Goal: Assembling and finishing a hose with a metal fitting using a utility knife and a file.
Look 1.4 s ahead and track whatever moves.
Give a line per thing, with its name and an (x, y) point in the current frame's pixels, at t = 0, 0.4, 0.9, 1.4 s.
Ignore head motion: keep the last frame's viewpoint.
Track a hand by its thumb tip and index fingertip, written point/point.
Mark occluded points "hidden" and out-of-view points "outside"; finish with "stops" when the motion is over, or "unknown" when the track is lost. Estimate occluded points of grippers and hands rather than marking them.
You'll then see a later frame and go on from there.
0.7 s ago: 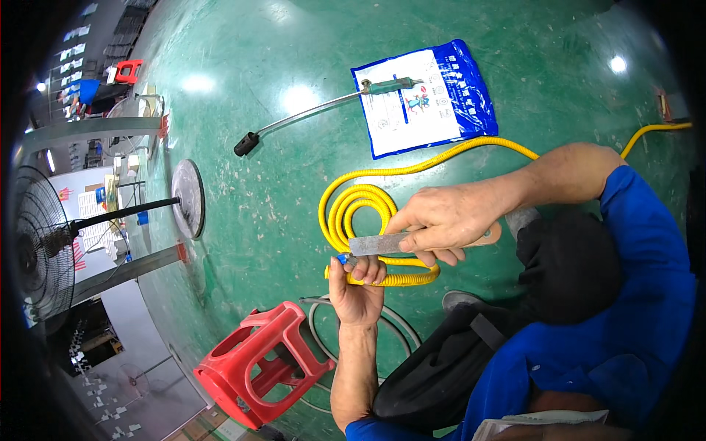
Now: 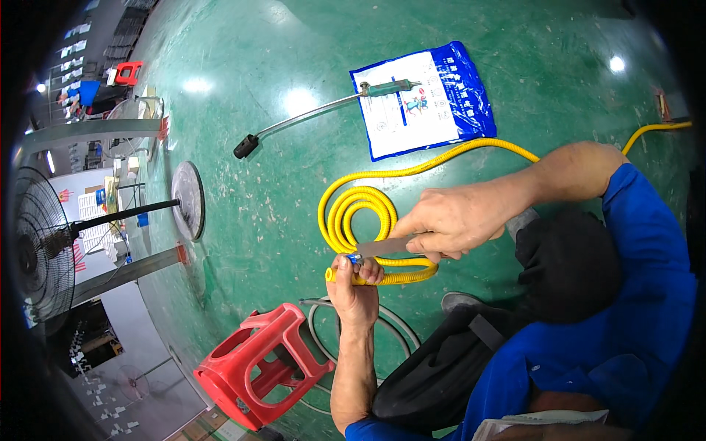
knife with wooden handle: (417, 241) (438, 254) (446, 257) (411, 226)
left hand: (337, 258)/(354, 269) (350, 265)/(361, 276) (360, 266)/(370, 273) (367, 248)/(378, 263)
right hand: (413, 245)/(398, 247) (409, 248)/(410, 277) (421, 270)/(432, 276) (398, 238)/(403, 223)

